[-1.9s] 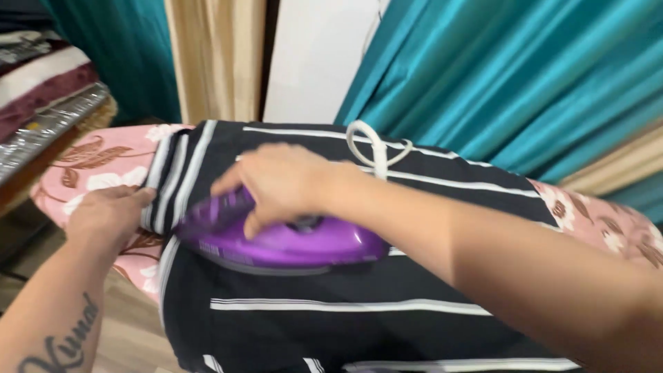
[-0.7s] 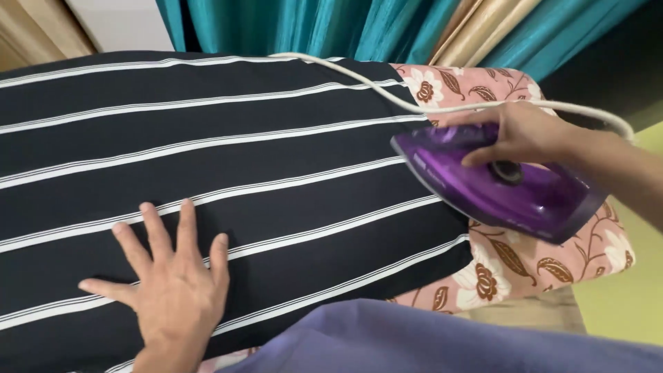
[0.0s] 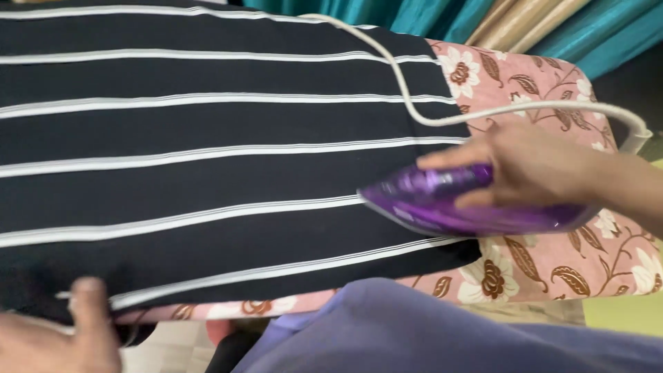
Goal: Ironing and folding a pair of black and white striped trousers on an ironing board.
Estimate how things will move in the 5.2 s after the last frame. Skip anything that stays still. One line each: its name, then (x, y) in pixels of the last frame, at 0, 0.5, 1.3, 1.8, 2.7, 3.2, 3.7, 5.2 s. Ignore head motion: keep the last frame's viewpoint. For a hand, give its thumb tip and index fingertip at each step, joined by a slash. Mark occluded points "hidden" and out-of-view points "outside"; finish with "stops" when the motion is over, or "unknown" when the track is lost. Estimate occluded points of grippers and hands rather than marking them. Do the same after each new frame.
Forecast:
purple steam iron: (482, 202) (271, 271) (473, 171) (196, 144) (179, 225) (466, 144) (481, 171) (103, 224)
black and white striped garment: (197, 161) (208, 179) (203, 174) (225, 190) (180, 170) (180, 170) (180, 170) (221, 152)
left hand: (90, 284)/(34, 299) outside outside outside outside (49, 194)/outside (53, 197)/(4, 185) (30, 292)/(4, 272)
right hand: (450, 206)/(417, 158) (159, 339)/(113, 293) (417, 159)/(403, 117) (69, 147)/(29, 100) outside (423, 113)/(426, 79) (437, 144)/(433, 103) outside

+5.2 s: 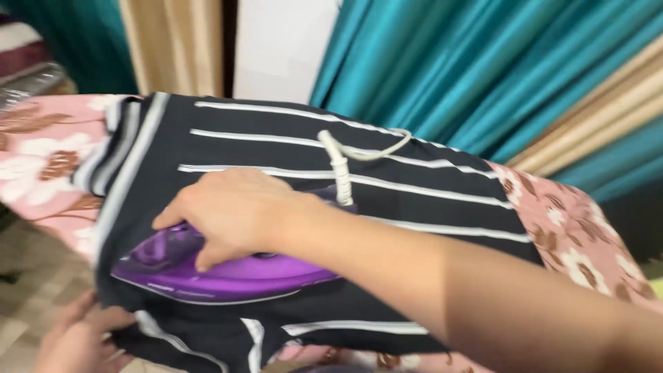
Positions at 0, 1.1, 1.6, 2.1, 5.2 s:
purple steam iron: (236, 261) (546, 326) (611, 235) (591, 245) (591, 245)
black and white striped garment: (306, 218) (299, 219) (316, 220) (316, 228) (320, 255)
left hand: (129, 318)/(100, 295) (158, 267)/(132, 237) unknown
right hand: (204, 272)/(155, 228) (547, 314)/(506, 265) (619, 218)/(615, 191) unknown

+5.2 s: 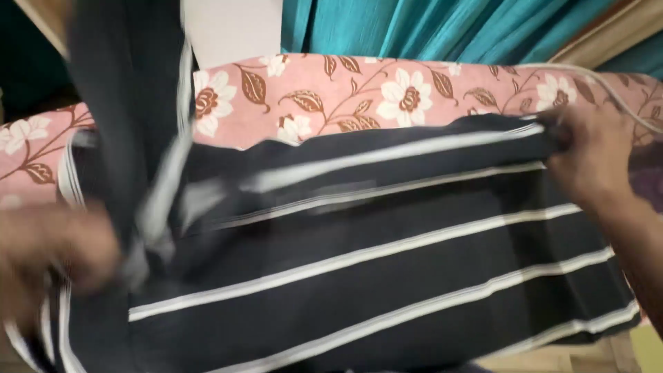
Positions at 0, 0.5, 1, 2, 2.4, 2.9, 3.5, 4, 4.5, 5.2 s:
black and white striped garment: (326, 243) (330, 264) (340, 264) (324, 270) (320, 261) (338, 271) (320, 265) (324, 251) (325, 263) (323, 261)
right hand: (548, 144)/(544, 125) (535, 237)/(516, 190) (555, 225)/(538, 184) (570, 221)/(556, 189) (529, 160)/(542, 148) (416, 190)/(419, 158) (210, 296)/(238, 260) (569, 139)/(556, 119) (575, 178)/(559, 183) (515, 211)/(527, 211)

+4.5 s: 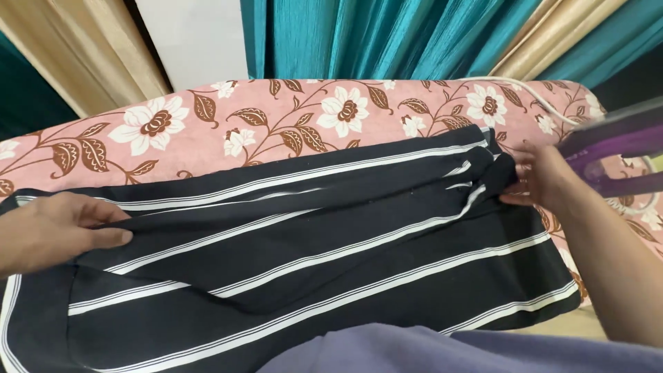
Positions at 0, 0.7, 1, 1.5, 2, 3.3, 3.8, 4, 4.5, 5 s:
purple steam iron: (616, 155) (616, 155) (616, 155) (616, 155) (616, 155) hidden (305, 208) (141, 266) (282, 212) (510, 200)
black and white striped garment: (290, 259) (287, 256) (287, 262) (286, 262) (288, 255) (282, 253) (278, 259) (271, 250) (269, 261) (269, 261)
left hand: (126, 238)/(119, 230) (84, 204)/(85, 220) (54, 240)/(49, 264) (98, 244)/(78, 220) (87, 205)/(68, 188) (198, 265)/(191, 293) (189, 272)/(186, 299) (149, 273)/(149, 299) (113, 181)/(64, 167) (193, 199)/(140, 179)
right hand: (511, 155)/(501, 162) (455, 189)/(467, 188) (449, 165)/(446, 148) (495, 137)/(486, 143) (495, 130)/(510, 120) unknown

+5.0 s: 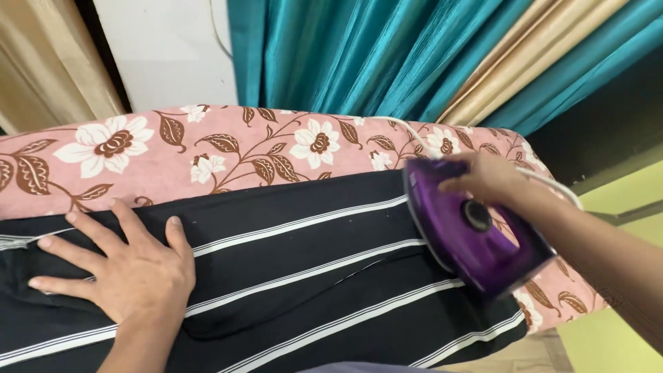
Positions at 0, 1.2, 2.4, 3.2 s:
purple steam iron: (471, 223) (187, 272) (558, 205) (558, 205)
black and white striped garment: (254, 285) (254, 285) (254, 285) (280, 282)
left hand: (173, 223)/(116, 202) outside (277, 318)/(285, 255) (239, 316)/(257, 279)
right hand: (443, 193)/(443, 161) (114, 262)/(92, 211) (567, 281)/(577, 258) (504, 233)/(482, 211)

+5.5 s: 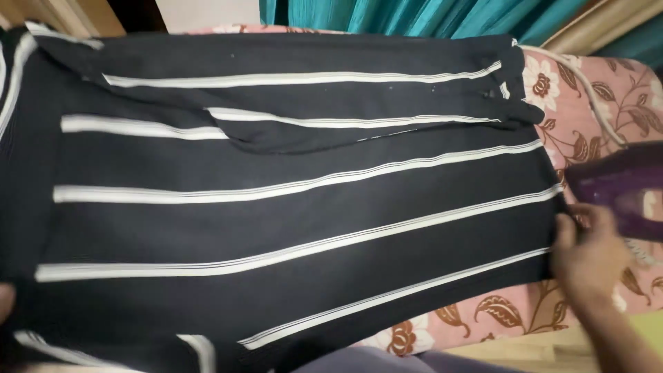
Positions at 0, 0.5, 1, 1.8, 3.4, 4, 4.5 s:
purple steam iron: (622, 189) (622, 189) (622, 189) (622, 189) hidden (474, 229) (354, 235)
black and white striped garment: (280, 186) (272, 183) (303, 178) (283, 176) (338, 167) (242, 171) (240, 180)
right hand: (555, 221)/(572, 223) (552, 216)/(582, 198) (506, 106)/(495, 58) (468, 53)/(495, 30) unknown

